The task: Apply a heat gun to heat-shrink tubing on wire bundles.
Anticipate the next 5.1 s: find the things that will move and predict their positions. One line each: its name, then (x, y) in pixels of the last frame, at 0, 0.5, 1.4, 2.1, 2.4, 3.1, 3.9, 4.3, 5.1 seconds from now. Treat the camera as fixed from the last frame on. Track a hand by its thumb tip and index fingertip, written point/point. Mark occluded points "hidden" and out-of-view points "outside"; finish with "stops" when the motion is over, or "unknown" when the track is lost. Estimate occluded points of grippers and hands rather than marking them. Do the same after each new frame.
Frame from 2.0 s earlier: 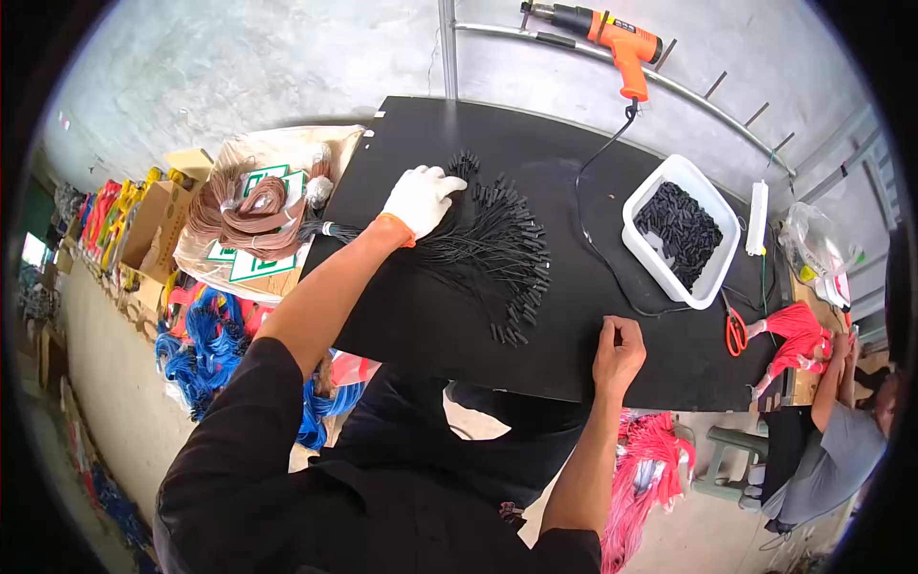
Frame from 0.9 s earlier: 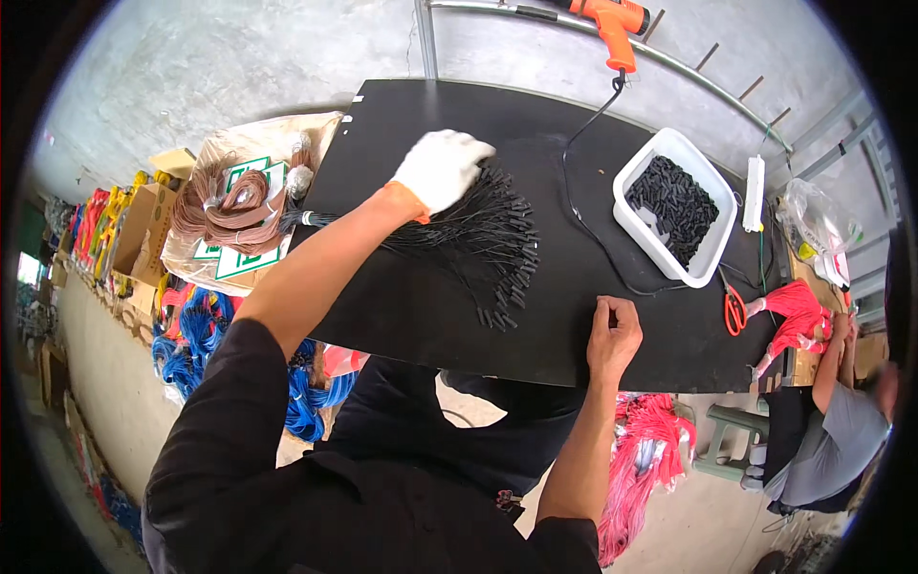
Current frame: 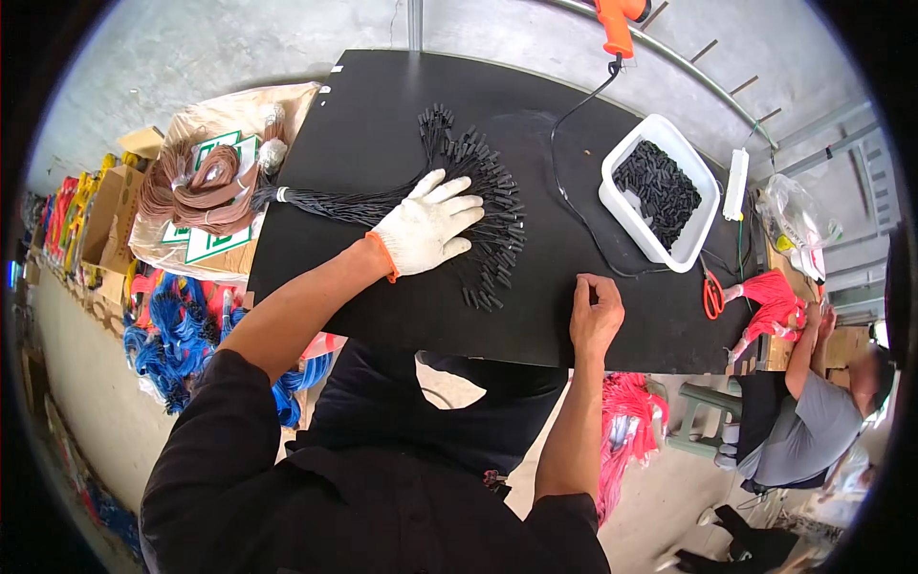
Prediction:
left hand: (468, 245)/(480, 210) (461, 225)/(460, 191) (460, 227)/(451, 207) (456, 226)/(445, 213) (453, 220)/(440, 208) (447, 219)/(435, 198) (449, 219)/(435, 199) (451, 226)/(438, 205) (483, 221)/(473, 194)
right hand: (585, 278)/(585, 277) (523, 178)/(512, 164) (480, 165)/(468, 155) (485, 164)/(479, 157) (485, 161)/(480, 153) (479, 151)/(473, 143) (456, 140)/(448, 135) (438, 145)/(441, 137) (490, 126)/(491, 114)

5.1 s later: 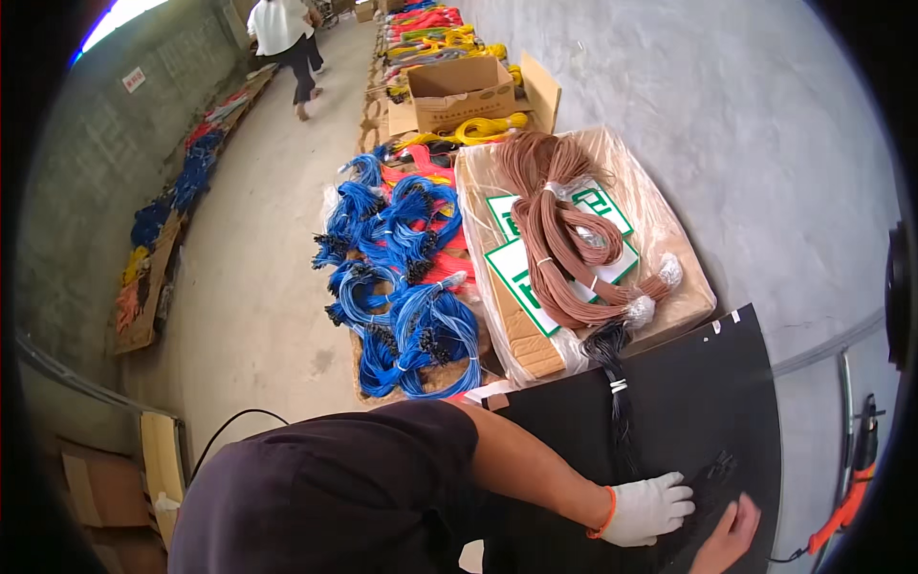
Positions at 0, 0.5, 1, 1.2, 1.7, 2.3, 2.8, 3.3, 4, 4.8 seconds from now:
left hand: (648, 544)/(669, 521) (649, 545)/(680, 516) (644, 541)/(686, 518) (614, 527)/(657, 504) (595, 506)/(615, 476) (578, 493)/(596, 483) (580, 469)/(594, 464) (565, 472)/(585, 471) (624, 554)/(643, 563) (645, 555)/(649, 561)
right hand: (732, 507)/(742, 497) outside outside outside outside outside outside outside/(693, 572) outside (649, 570)/(649, 570)

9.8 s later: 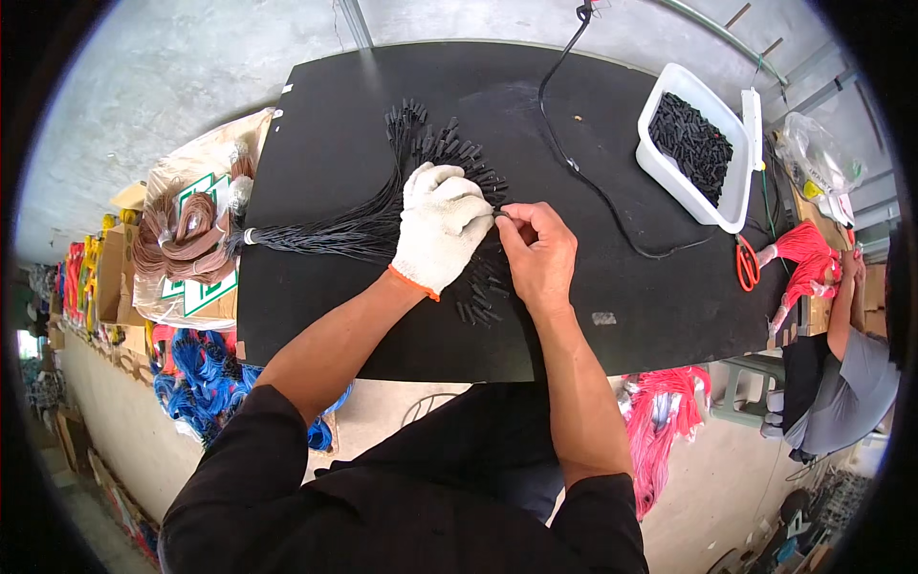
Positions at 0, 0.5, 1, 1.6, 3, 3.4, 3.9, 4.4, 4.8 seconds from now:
left hand: (483, 220)/(484, 215) (484, 220)/(485, 215) (485, 220)/(485, 214) (485, 218)/(485, 213) (480, 214)/(492, 203) (455, 246)/(468, 239) (448, 300)/(465, 284) (447, 296)/(463, 289) (449, 297)/(458, 293)
right hand: (501, 220)/(507, 212) (501, 220)/(507, 214) (504, 219)/(509, 212) (506, 219)/(512, 204) (559, 208)/(555, 198) (565, 225)/(557, 213) (565, 301)/(560, 290) stops

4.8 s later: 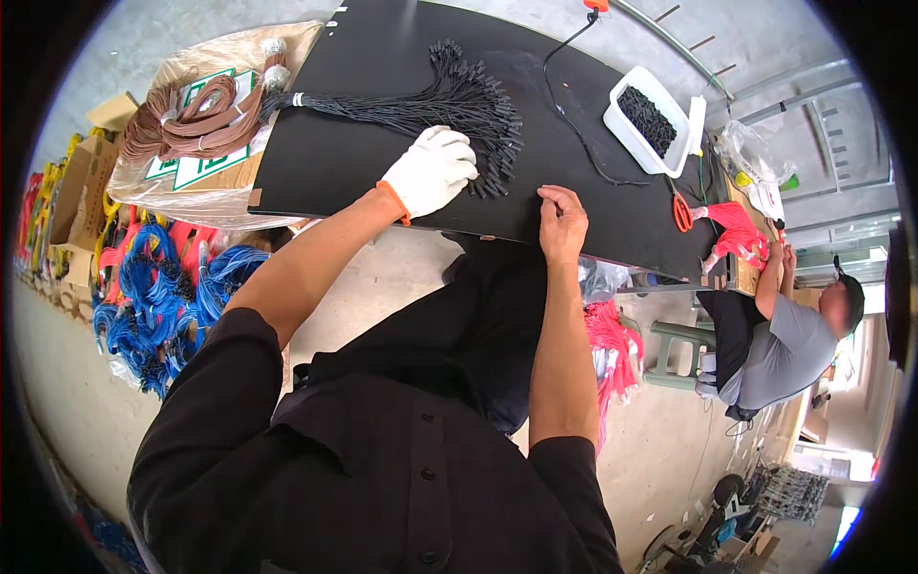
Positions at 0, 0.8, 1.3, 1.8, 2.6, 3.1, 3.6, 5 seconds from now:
orange and black heat gun: (597, 4) (597, 4) outside hidden (808, 464) (776, 409) (747, 418) (592, 293)
left hand: (461, 179)/(471, 175) (499, 125)/(520, 106) (499, 152)/(514, 133) (497, 142)/(511, 127) (492, 232)/(508, 225) (514, 394)/(533, 383) (565, 331)/(598, 301) (532, 358)/(551, 345)
right hand: (549, 200)/(543, 191) (555, 158)/(563, 164) (581, 0)/(597, 8) outside (767, 427)/(786, 420) (724, 376)/(744, 369) (704, 410)/(724, 401) (564, 336)/(580, 323)

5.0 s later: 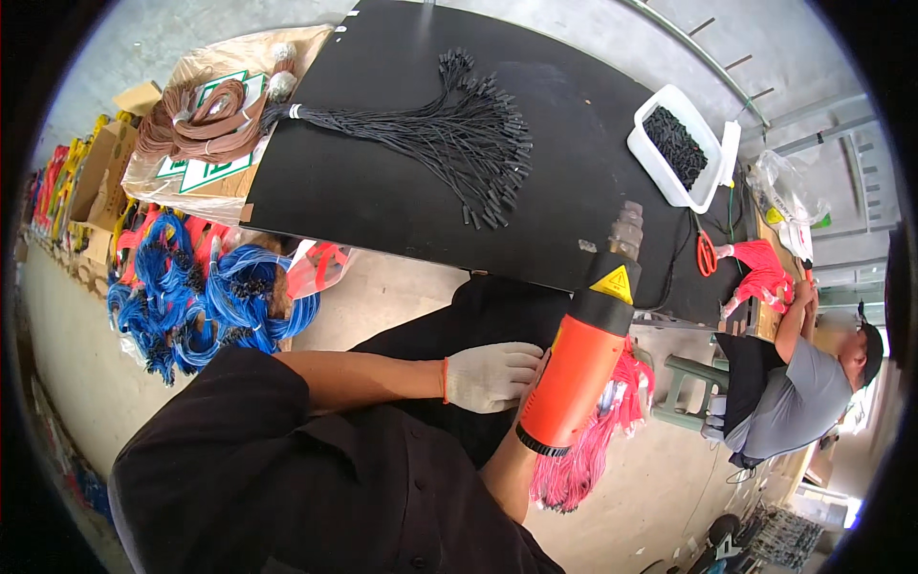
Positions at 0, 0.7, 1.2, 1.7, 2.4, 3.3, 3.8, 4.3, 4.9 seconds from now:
orange and black heat gun: (591, 342) (615, 358) (629, 369) (644, 381) (654, 406) (603, 389) (601, 383) (610, 386) (621, 381)
left hand: (520, 400)/(541, 390) (524, 403)/(537, 394) (522, 403)/(538, 394) (520, 404)/(539, 392) (578, 299)/(596, 278) (596, 85)/(644, 116) (597, 130)/(633, 150) (497, 41)/(544, 53) (528, 58)/(556, 76)
right hand: (562, 375)/(579, 366) (567, 387)/(580, 367) (584, 372)/(579, 366) (602, 381)/(598, 373) (606, 407)/(613, 397) (569, 396)/(609, 403) (572, 394)/(609, 404) (582, 399)/(607, 393) (555, 323)/(554, 312)

